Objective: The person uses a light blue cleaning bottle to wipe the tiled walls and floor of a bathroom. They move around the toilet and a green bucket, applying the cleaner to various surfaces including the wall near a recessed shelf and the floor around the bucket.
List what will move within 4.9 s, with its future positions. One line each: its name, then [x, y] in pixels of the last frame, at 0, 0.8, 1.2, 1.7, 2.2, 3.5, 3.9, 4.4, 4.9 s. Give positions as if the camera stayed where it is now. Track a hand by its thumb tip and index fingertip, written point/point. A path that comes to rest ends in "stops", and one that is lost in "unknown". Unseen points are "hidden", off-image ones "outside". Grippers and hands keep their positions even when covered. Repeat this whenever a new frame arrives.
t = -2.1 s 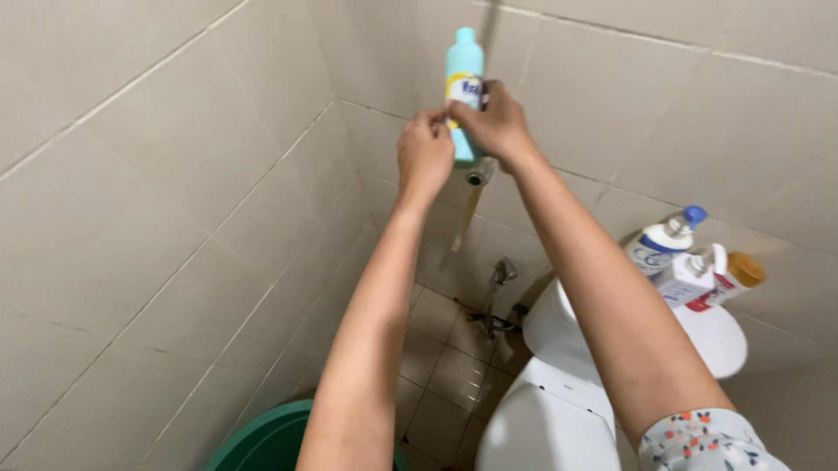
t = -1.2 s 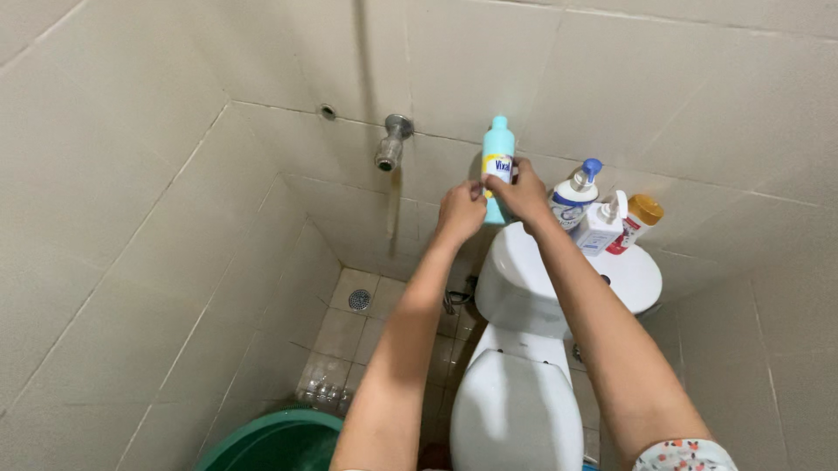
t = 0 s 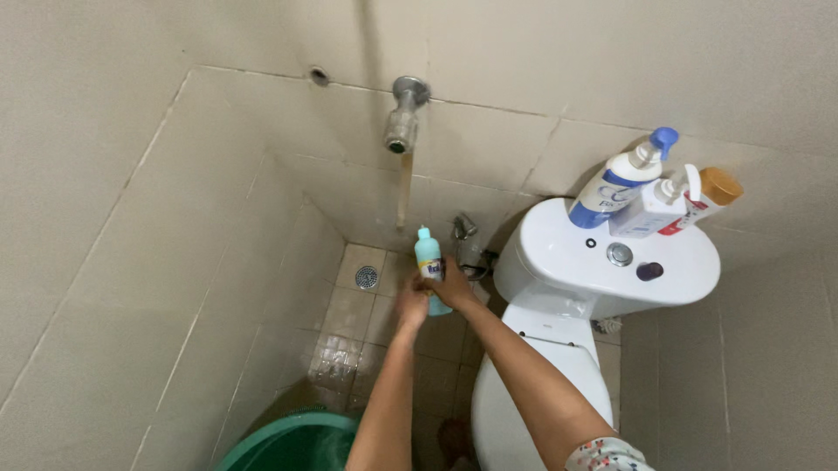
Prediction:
light blue Vixal cleaner bottle: [431, 270] [652, 109] outside outside outside [752, 283] [730, 307] [677, 323] [690, 309]
left hand: [427, 287]/[420, 270] [631, 143]/[620, 118] outside outside outside [738, 326]/[741, 297] [717, 353]/[723, 321] [662, 362]/[665, 336] [683, 348]/[678, 321]
right hand: [421, 282]/[442, 258] [638, 134]/[672, 96] outside outside outside [740, 289]/[760, 272] [711, 311]/[734, 297] [668, 329]/[686, 315] [672, 315]/[692, 309]

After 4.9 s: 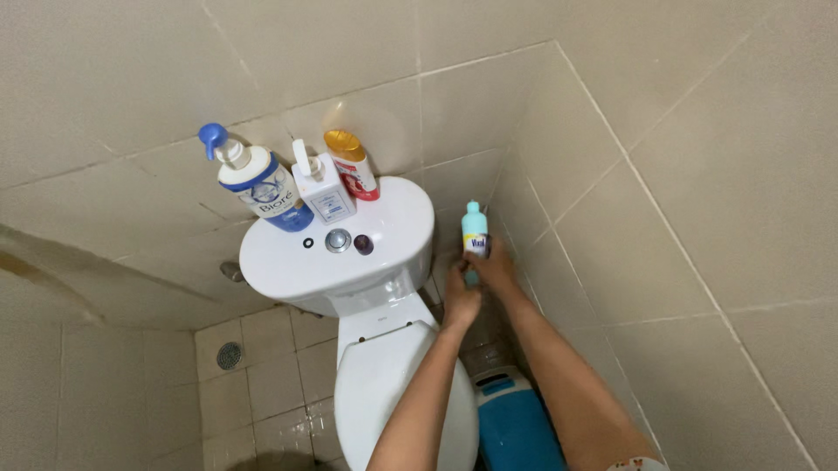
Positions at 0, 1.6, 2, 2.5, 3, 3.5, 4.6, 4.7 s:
light blue Vixal cleaner bottle: [474, 242] hidden outside [761, 84] [676, 50] [651, 132] [669, 276] [663, 253]

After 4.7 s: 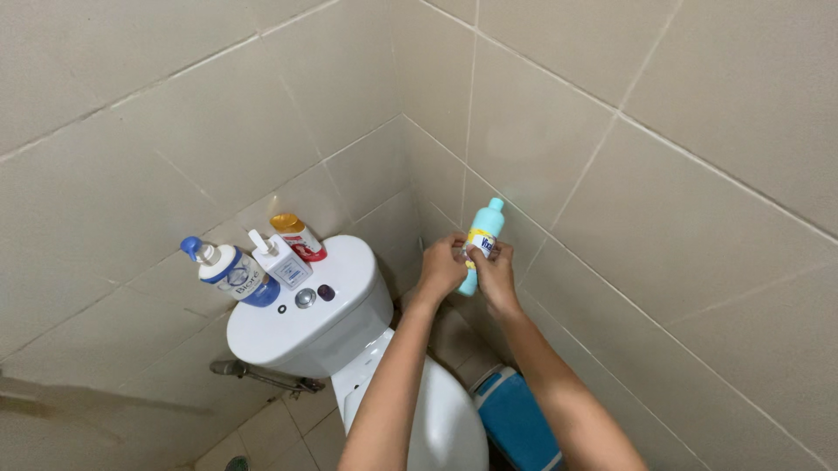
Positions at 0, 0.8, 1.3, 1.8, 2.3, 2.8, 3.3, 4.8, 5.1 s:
light blue Vixal cleaner bottle: [481, 243] [435, 235] [495, 303] [522, 330] [477, 311] [438, 265] [463, 208] outside outside
left hand: [463, 257]/[465, 239] [428, 251]/[427, 237] [485, 314]/[483, 304] [509, 339]/[508, 332] [466, 323]/[464, 307] [427, 285]/[427, 263] [441, 232]/[445, 206] outside/[813, 401] outside
right hand: [472, 247]/[490, 242] [430, 242]/[445, 233] [488, 311]/[501, 303] [510, 340]/[525, 339] [468, 315]/[484, 311] [432, 272]/[446, 265] [451, 213]/[470, 211] [715, 442]/[723, 439] [717, 461]/[719, 459]

